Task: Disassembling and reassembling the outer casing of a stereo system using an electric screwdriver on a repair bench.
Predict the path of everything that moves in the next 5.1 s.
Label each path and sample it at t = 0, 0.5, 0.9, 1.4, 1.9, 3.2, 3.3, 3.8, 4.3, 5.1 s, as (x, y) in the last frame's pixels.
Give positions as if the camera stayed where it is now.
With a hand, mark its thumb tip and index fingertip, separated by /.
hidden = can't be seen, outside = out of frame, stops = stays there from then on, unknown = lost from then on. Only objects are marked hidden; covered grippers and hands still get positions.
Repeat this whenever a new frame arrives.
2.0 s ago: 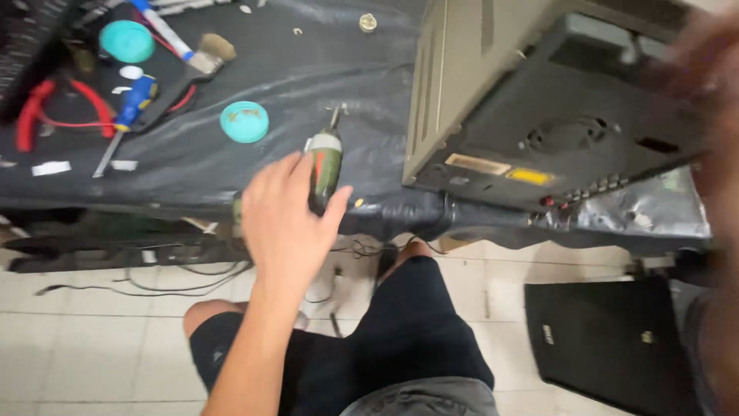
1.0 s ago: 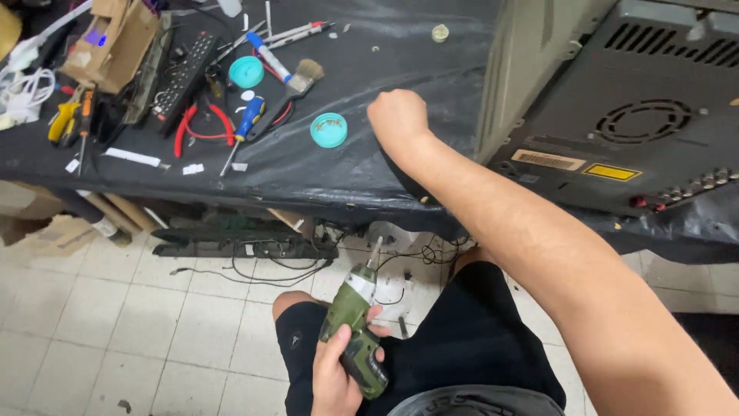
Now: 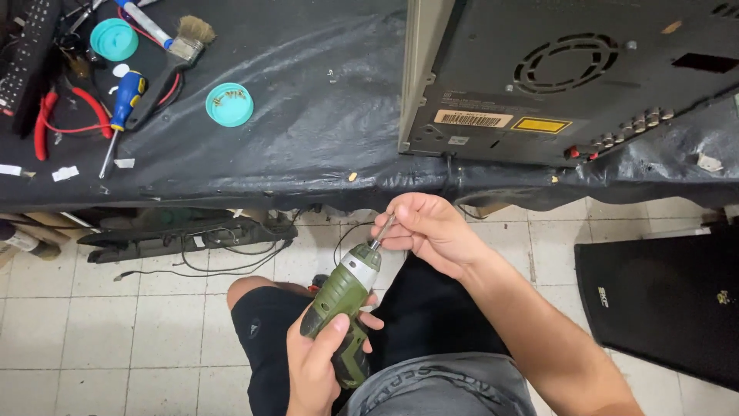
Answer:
green electric screwdriver: (341, 300) (344, 293) (346, 289) (371, 281) (397, 231) (396, 226) (397, 226) (397, 225) (398, 235) (399, 225)
small metal screw: hidden hidden hidden (386, 188) (400, 150) (405, 145) stops
left hand: (345, 313)/(361, 289) (328, 297)/(371, 296) (328, 288)/(371, 283) (391, 300)/(354, 266) (407, 250)/(375, 221) (414, 245)/(372, 213) (423, 247)/(370, 216) (415, 239)/(376, 207) (414, 244)/(374, 217) (418, 236)/(376, 209)
right hand: (396, 211)/(384, 219) (396, 208)/(386, 212) (394, 201)/(385, 208) (391, 188)/(378, 192) (401, 171)/(385, 166) (405, 171)/(386, 167) (405, 172)/(386, 167) (404, 170)/(386, 166) (413, 165)/(391, 159) (408, 167)/(390, 157)

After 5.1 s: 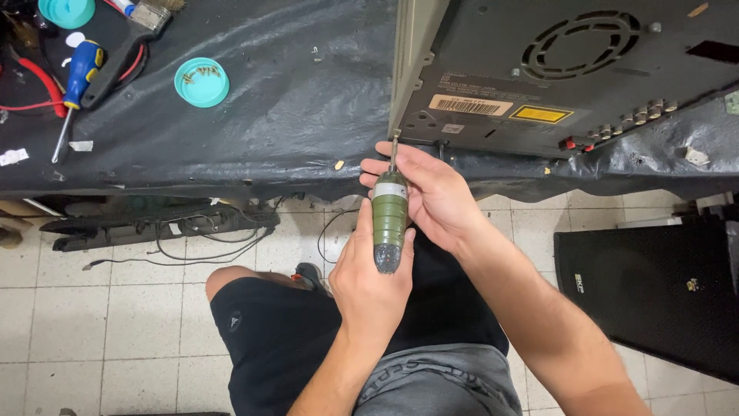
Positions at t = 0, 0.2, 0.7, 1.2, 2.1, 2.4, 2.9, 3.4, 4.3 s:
left hand: (408, 231)/(365, 202) (409, 229)/(374, 197) (374, 249)/(391, 193) (398, 244)/(378, 192) (422, 227)/(369, 185) (420, 226)/(367, 186) (427, 226)/(366, 200) (424, 229)/(372, 201) (427, 228)/(373, 201)

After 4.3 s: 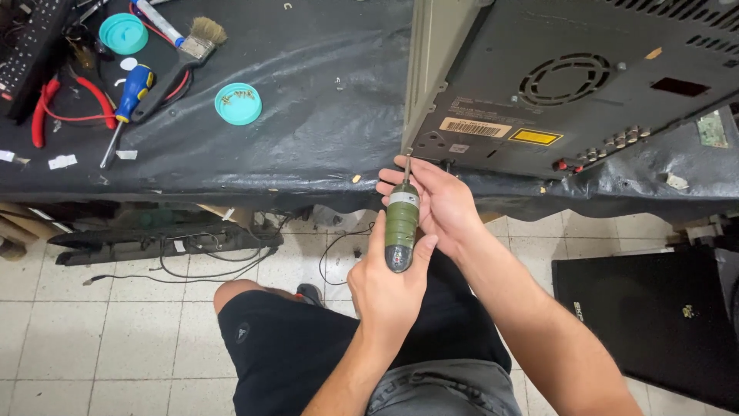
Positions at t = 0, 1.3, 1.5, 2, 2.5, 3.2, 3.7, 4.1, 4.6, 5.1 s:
green electric screwdriver: (401, 225) (398, 236) (381, 269) (318, 312) (181, 305) (180, 293) (213, 269) (314, 247) (432, 323) (430, 328)
small metal screw: hidden hidden hidden hidden hidden hidden hidden (381, 192) (442, 205) (439, 218)
left hand: (435, 237)/(385, 213) (429, 254)/(379, 224) (408, 281)/(362, 250) (339, 316)/(309, 289) (190, 325)/(182, 280) (209, 305)/(172, 268) (241, 281)/(206, 251) (330, 249)/(326, 229) (482, 342)/(429, 291) (474, 350)/(417, 294)
right hand: (416, 166)/(396, 158) (410, 165)/(394, 161) (410, 158)/(396, 160) (408, 169)/(427, 182) (328, 152)/(340, 170) (242, 116)/(248, 126) (286, 140)/(290, 133) (389, 192)/(375, 192) (445, 201)/(432, 212) (433, 234)/(435, 252)

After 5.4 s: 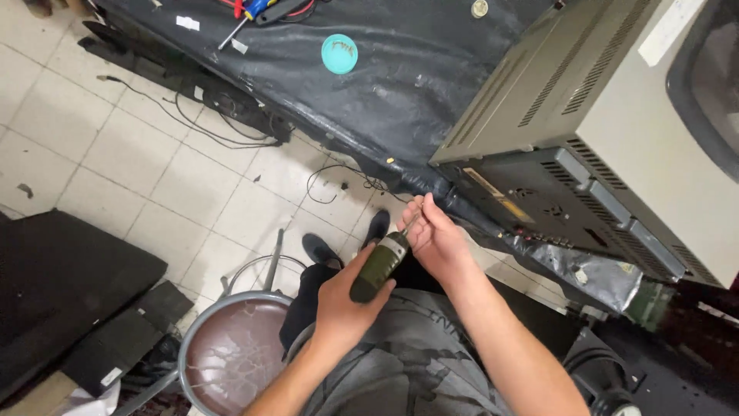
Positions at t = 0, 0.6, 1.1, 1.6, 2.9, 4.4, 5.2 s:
green electric screwdriver: (379, 267) (374, 262) (387, 222) (388, 212) (395, 215) (274, 198) (259, 178)
small metal screw: (420, 211) (414, 207) (419, 175) (424, 172) (426, 164) hidden hidden
left hand: (391, 284)/(373, 242) (386, 275)/(369, 237) (405, 230)/(387, 211) (400, 221)/(399, 214) (405, 209)/(415, 226) (268, 203)/(279, 190) (254, 179)/(268, 174)
right hand: (429, 197)/(415, 201) (419, 197)/(410, 200) (424, 174)/(416, 167) (429, 175)/(424, 164) (429, 179)/(427, 167) (333, 57)/(340, 64) (341, 60)/(337, 55)

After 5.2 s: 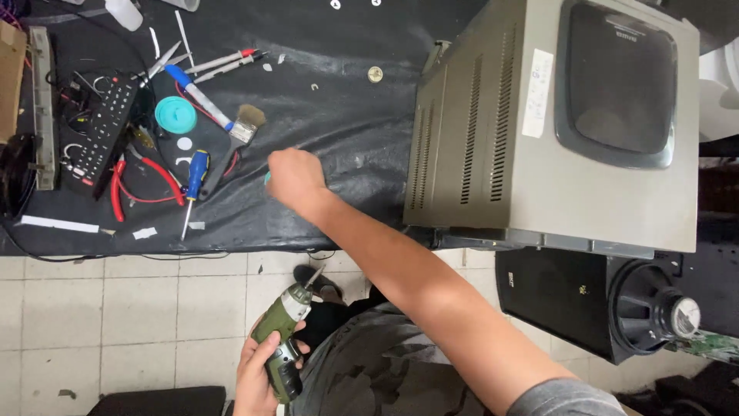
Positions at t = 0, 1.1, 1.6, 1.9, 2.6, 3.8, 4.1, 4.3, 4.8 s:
green electric screwdriver: (279, 324) (416, 350) (399, 369) (411, 375) (438, 365) (480, 340) (483, 335) (485, 332) (486, 326)
small metal screw: hidden hidden hidden (443, 272) (463, 245) (467, 206) (468, 202) (477, 219) (475, 214)
left hand: (277, 330)/(284, 312) (426, 361)/(408, 332) (409, 386)/(394, 349) (429, 392)/(402, 351) (453, 383)/(422, 353) (487, 351)/(460, 335) (492, 348)/(462, 328) (495, 345)/(465, 322) (502, 341)/(463, 316)
right hand: (290, 180)/(286, 182) (548, 337)/(556, 329) (509, 323)/(493, 319) (451, 282)/(442, 270) (469, 275)/(460, 271) (483, 251)/(458, 233) (482, 250)/(457, 225) stops

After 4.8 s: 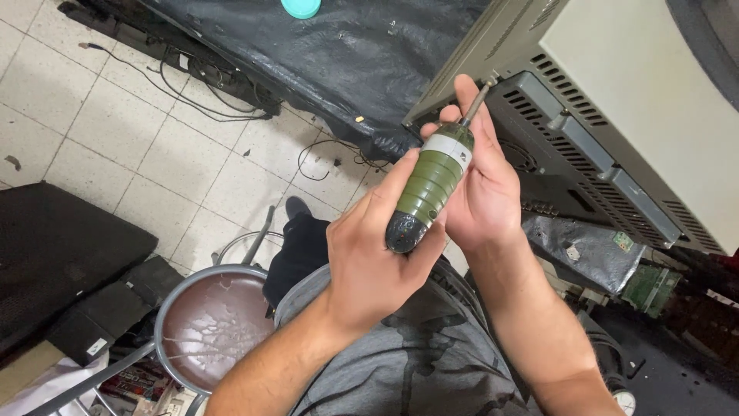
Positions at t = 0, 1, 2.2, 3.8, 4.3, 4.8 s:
green electric screwdriver: (431, 185) (435, 186) (424, 178) (405, 190) (252, 168) (210, 85)
left hand: (438, 217)/(410, 153) (442, 216)/(412, 155) (440, 211)/(413, 152) (411, 210)/(407, 170) (253, 185)/(263, 148) (208, 94)/(229, 76)
right hand: (474, 121)/(461, 81) (477, 123)/(457, 90) (474, 123)/(455, 91) (467, 132)/(444, 108) (355, 133)/(382, 134) unknown

